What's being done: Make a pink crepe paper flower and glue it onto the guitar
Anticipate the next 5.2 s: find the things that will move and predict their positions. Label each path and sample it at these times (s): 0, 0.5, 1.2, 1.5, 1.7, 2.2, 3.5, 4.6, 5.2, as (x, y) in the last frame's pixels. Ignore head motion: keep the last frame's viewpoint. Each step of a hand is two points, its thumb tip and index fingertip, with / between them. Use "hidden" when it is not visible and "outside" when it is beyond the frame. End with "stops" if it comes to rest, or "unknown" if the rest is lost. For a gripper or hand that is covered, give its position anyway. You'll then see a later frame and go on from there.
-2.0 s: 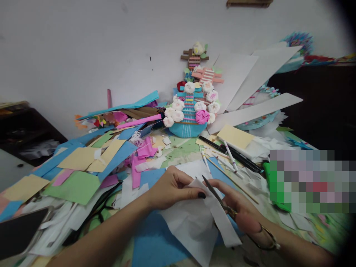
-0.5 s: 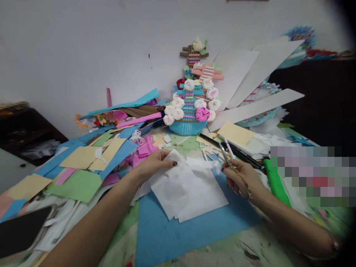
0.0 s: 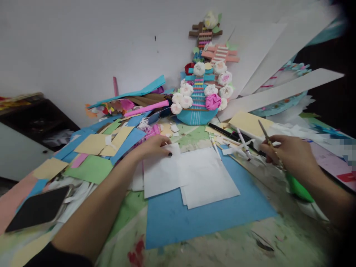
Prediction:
gold-handled scissors: (271, 146) (244, 154) (224, 159) (222, 162) (230, 154) (230, 162) (245, 158) (269, 166) (263, 169)
white crepe paper sheet: (164, 172) (168, 165) (166, 168) stops
white crepe paper strip: (236, 150) (231, 150) (253, 150) stops
white crepe paper sheet: (209, 177) (209, 177) (218, 194) (216, 197) (212, 184) (214, 181) (217, 180) (217, 173) (212, 173)
left hand: (171, 154)/(170, 151) (173, 148)/(179, 143) (200, 211)/(203, 195) (218, 249)/(206, 209) (216, 239)/(202, 198) (207, 218)/(206, 197) (204, 209)/(208, 204) (199, 193)/(205, 192) (199, 191)/(203, 192)
right hand: (259, 145)/(262, 150) (236, 157)/(235, 156) (221, 161)/(218, 161) (218, 163)/(219, 160) (228, 158)/(231, 156) (226, 167)/(229, 167) (236, 163)/(241, 165) (258, 180)/(248, 171) (251, 181)/(251, 180)

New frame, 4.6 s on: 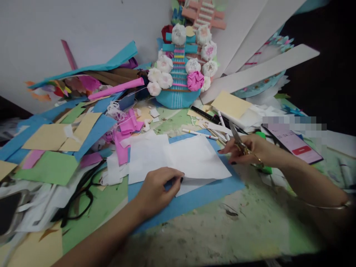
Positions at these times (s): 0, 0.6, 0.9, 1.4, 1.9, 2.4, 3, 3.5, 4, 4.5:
gold-handled scissors: (243, 148) (237, 151) (235, 151) (231, 153) (228, 156) (226, 157) (223, 157) stops
left hand: (179, 179)/(185, 178) (179, 178)/(183, 177) (179, 178)/(181, 178) (178, 178)/(179, 180) (178, 182)/(179, 182) (177, 185)/(177, 182) (176, 185)/(181, 185) (178, 185)/(188, 185) (185, 193)/(185, 188) (206, 218)/(203, 176)
right hand: (232, 162)/(225, 154) (226, 163)/(227, 162) (229, 163)/(229, 160) (223, 166)/(227, 164) (224, 168)/(227, 165) (225, 168)/(224, 163) stops

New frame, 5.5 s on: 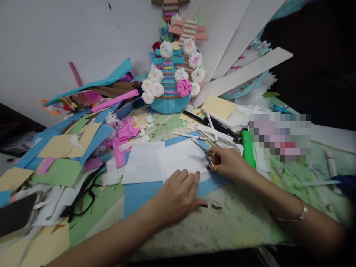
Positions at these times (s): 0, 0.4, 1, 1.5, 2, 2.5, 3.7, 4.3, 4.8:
gold-handled scissors: (210, 155) (213, 154) (212, 155) (212, 154) (212, 154) (212, 152) (209, 155) (209, 147) (175, 134)
white crepe paper sheet: (182, 158) (184, 158) (183, 158) (183, 158) (183, 156) (182, 157) (182, 163) (180, 163) (173, 189)
left hand: (205, 208)/(198, 176) (196, 212)/(195, 177) (195, 219)/(200, 176) (202, 221)/(205, 174) (211, 209)/(212, 171) (208, 217)/(208, 172) (173, 215)/(175, 190) (175, 209)/(174, 187) unknown
right hand: (213, 165)/(211, 160) (213, 164)/(212, 159) (212, 165)/(213, 159) (211, 165)/(212, 159) (213, 164)/(213, 159) (207, 162)/(212, 157) (207, 168)/(212, 161) (204, 162)/(207, 155) (186, 164)/(174, 146)

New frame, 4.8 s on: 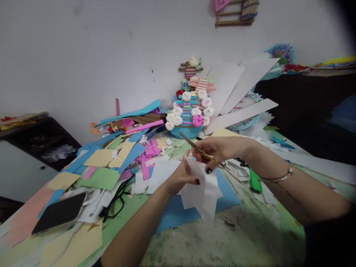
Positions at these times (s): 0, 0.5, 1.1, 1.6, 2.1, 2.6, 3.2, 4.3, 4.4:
gold-handled scissors: (202, 153) (193, 150) (207, 163) (215, 162) (210, 168) (210, 171) (212, 168) (207, 181) (207, 181)
white crepe paper sheet: (201, 187) (198, 188) (184, 165) (186, 163) (186, 169) (187, 173) (191, 177) (180, 176) (181, 176)
right hand: (209, 171)/(202, 160) (200, 163)/(196, 155) (197, 172)/(204, 165) (205, 168)/(211, 164) (203, 175)/(205, 171) (204, 176)/(204, 175) (202, 174)/(205, 172) (218, 177)/(193, 202) (217, 177)/(192, 201)

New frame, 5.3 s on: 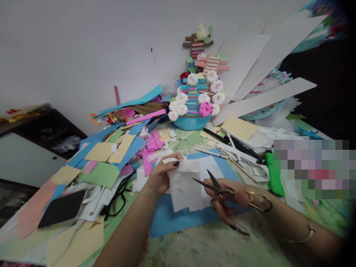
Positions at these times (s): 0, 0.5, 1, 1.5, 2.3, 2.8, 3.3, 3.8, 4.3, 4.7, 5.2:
gold-handled scissors: (222, 193) (218, 189) (221, 190) (219, 189) (219, 184) (218, 188) stops
white crepe paper sheet: (185, 185) (184, 186) (188, 192) (190, 194) (190, 184) (192, 181) (193, 181) (191, 180) (191, 181) (192, 181) (193, 179)
left hand: (179, 165)/(179, 167) (178, 167)/(182, 170) (190, 183)/(191, 175) (197, 184)/(192, 176) (187, 178)/(184, 167) (191, 178)/(187, 169) (193, 178)/(188, 169) (186, 175)/(183, 165) (187, 175)/(184, 166) (189, 179)/(187, 167) (193, 181)/(191, 169)
right hand: (243, 197)/(217, 198) (238, 195)/(213, 194) (241, 196)/(216, 193) (236, 198)/(213, 192) (229, 192)/(218, 188) (226, 195)/(211, 186) (219, 201)/(210, 182) (227, 193)/(212, 182) (225, 201)/(212, 187) (225, 199)/(211, 186) (222, 198)/(211, 182)

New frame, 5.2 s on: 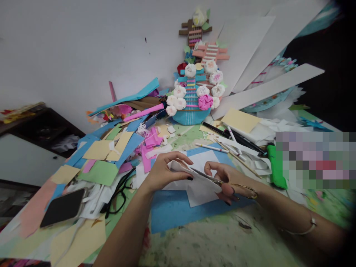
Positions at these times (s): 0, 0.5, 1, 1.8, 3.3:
white crepe paper sheet: (193, 175) (191, 175) (191, 177) (195, 178) (199, 186)
left hand: (193, 178)/(191, 165) (186, 169)/(183, 159) (187, 170)/(186, 160) (194, 181)/(195, 166) (198, 182)/(197, 177)
right hand: (223, 194)/(211, 178) (228, 187)/(213, 176) (226, 191)/(210, 179) (221, 200)/(206, 181) (224, 193)/(208, 179)

